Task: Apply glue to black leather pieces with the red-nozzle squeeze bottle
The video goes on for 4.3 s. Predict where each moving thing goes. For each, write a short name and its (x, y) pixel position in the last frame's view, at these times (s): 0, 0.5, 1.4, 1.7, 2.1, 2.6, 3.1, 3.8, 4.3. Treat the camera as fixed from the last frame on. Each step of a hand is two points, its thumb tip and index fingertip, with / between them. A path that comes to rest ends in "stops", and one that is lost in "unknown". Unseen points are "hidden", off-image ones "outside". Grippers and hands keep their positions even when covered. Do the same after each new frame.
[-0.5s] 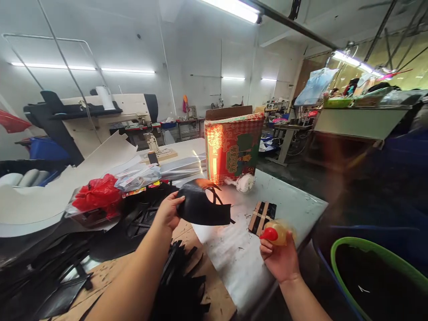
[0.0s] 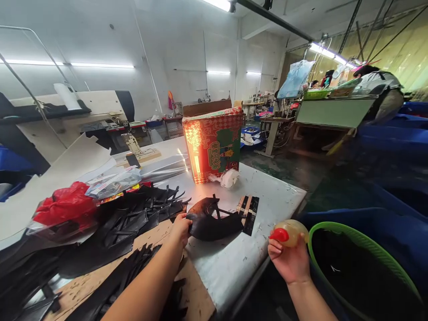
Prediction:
red-nozzle glue squeeze bottle: (290, 234) (285, 234) (227, 246) (219, 263) (206, 260) (205, 261) (212, 270) (189, 226) (149, 228)
black strappy leather shoe upper: (214, 221) (223, 221) (199, 237) stops
black strappy leather shoe upper: (127, 285) (127, 285) (127, 285) outside outside outside outside outside outside
left hand: (193, 211)/(194, 212) (204, 205)/(204, 204) outside (140, 320)/outside (142, 316)/outside (141, 317)/outside (137, 319)/outside (115, 285)/(116, 280) (118, 300)/(119, 284)
right hand: (300, 233)/(281, 228) (295, 232)/(276, 227) (230, 257)/(222, 233) (211, 285)/(213, 255) (197, 275)/(203, 253) (200, 276)/(202, 258) (207, 288)/(209, 264) (186, 232)/(188, 220) (139, 240)/(152, 217)

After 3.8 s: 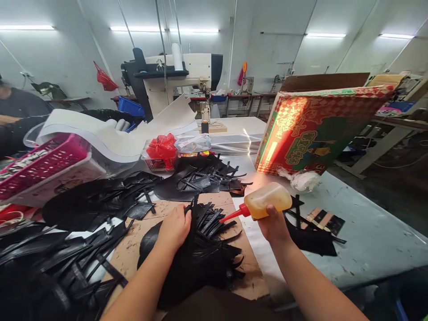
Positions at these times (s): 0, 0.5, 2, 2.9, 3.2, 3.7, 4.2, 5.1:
red-nozzle glue squeeze bottle: (266, 201) (228, 185) (281, 205) outside (368, 251) (301, 249) (284, 243) (287, 259)
black strappy leather shoe upper: (187, 250) (186, 250) (191, 249) (286, 222) stops
black strappy leather shoe upper: hidden hidden hidden (220, 244) (220, 244) (193, 245) (190, 248) (192, 251)
left hand: (189, 212)/(187, 209) (191, 223)/(193, 213) (195, 219)/(195, 211) (274, 199)/(271, 192) (204, 262)/(210, 246) (216, 242)/(214, 246) (221, 238)/(217, 249) (219, 241)/(215, 251)
right hand: (267, 205)/(261, 195) (222, 191)/(229, 177) (275, 205)/(277, 198) outside (382, 260)/(353, 241) (296, 260)/(291, 238) (273, 249)/(284, 232) (281, 270)/(284, 245)

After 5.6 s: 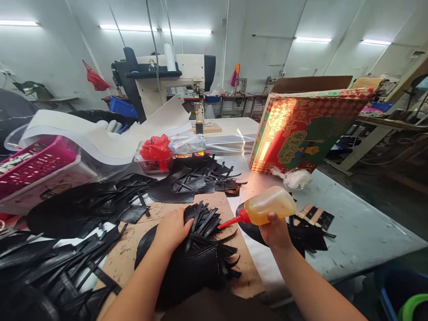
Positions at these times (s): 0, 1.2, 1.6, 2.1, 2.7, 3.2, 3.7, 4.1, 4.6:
red-nozzle glue squeeze bottle: (268, 206) (218, 181) (222, 184) (237, 191) (238, 195) (273, 202) outside outside (358, 243)
black strappy leather shoe upper: (184, 251) (178, 248) (178, 248) (180, 245) (181, 246) (182, 248) (260, 220) (272, 213) (269, 218)
left hand: (190, 217)/(186, 213) (191, 216)/(185, 209) (191, 216)/(185, 210) (191, 215)/(186, 210) (191, 216)/(186, 210) (191, 214)/(185, 209) (266, 195)/(262, 186) (267, 192)/(265, 185) (204, 259)/(206, 243)
right hand: (268, 210)/(266, 197) (211, 187)/(222, 171) (214, 189)/(225, 174) (230, 196)/(238, 182) (231, 200)/(238, 191) (266, 203)/(275, 194) outside outside (368, 249)/(341, 231)

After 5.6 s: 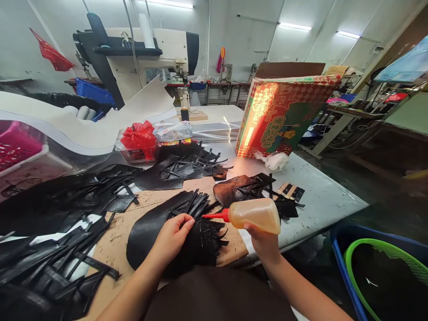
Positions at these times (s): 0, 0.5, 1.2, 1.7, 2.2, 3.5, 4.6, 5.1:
red-nozzle glue squeeze bottle: (253, 216) (252, 218) (250, 187) (229, 168) (209, 165) (231, 179) (393, 211) (326, 211)
black strappy leather shoe upper: (169, 232) (169, 235) (173, 238) (169, 227) (165, 224) (168, 224) (246, 192) (243, 193)
left hand: (194, 219)/(194, 228) (195, 218)/(194, 226) (178, 203)/(175, 200) (171, 206)/(171, 193) (172, 206)/(175, 195) (170, 203)/(171, 193) (236, 176)/(231, 170) (196, 238)/(199, 226)
right hand: (243, 223)/(245, 207) (245, 227)/(243, 216) (250, 192)/(246, 183) (227, 170)/(226, 162) (203, 171)/(211, 155) (225, 184)/(232, 174) (387, 207)/(378, 203) (324, 211)/(313, 202)

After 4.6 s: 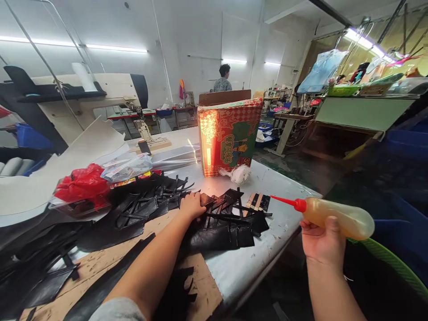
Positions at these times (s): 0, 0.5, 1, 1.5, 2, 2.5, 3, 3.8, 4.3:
red-nozzle glue squeeze bottle: (336, 218) (284, 232) (246, 248) (218, 262) (215, 263) (217, 275) (205, 223) (163, 219) (174, 225)
black strappy leather shoe upper: (214, 225) (202, 236) stops
black strappy leather shoe upper: (130, 281) (130, 281) (130, 281) outside outside outside (137, 320) (129, 320) (128, 320)
left hand: (205, 205)/(201, 199) (157, 316)/(162, 293) (152, 317)/outside (146, 297)/outside (146, 295)/outside (146, 294)/(142, 319) (143, 272)/(135, 257) (145, 272)/(132, 250) (141, 269)/(130, 251)
right hand: (328, 216)/(324, 210) (281, 236)/(274, 223) (245, 259)/(240, 240) (210, 276)/(215, 247) (208, 275)/(207, 258) (211, 294)/(212, 268) (203, 228)/(205, 215) (154, 229)/(168, 205) (165, 233)/(177, 212)

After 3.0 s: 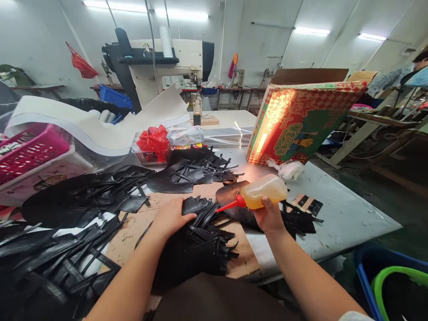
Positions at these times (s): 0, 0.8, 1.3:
red-nozzle glue squeeze bottle: (262, 193) (218, 179) (227, 186)
right hand: (263, 196)/(260, 187) (212, 184)/(222, 169) (221, 190)/(229, 177)

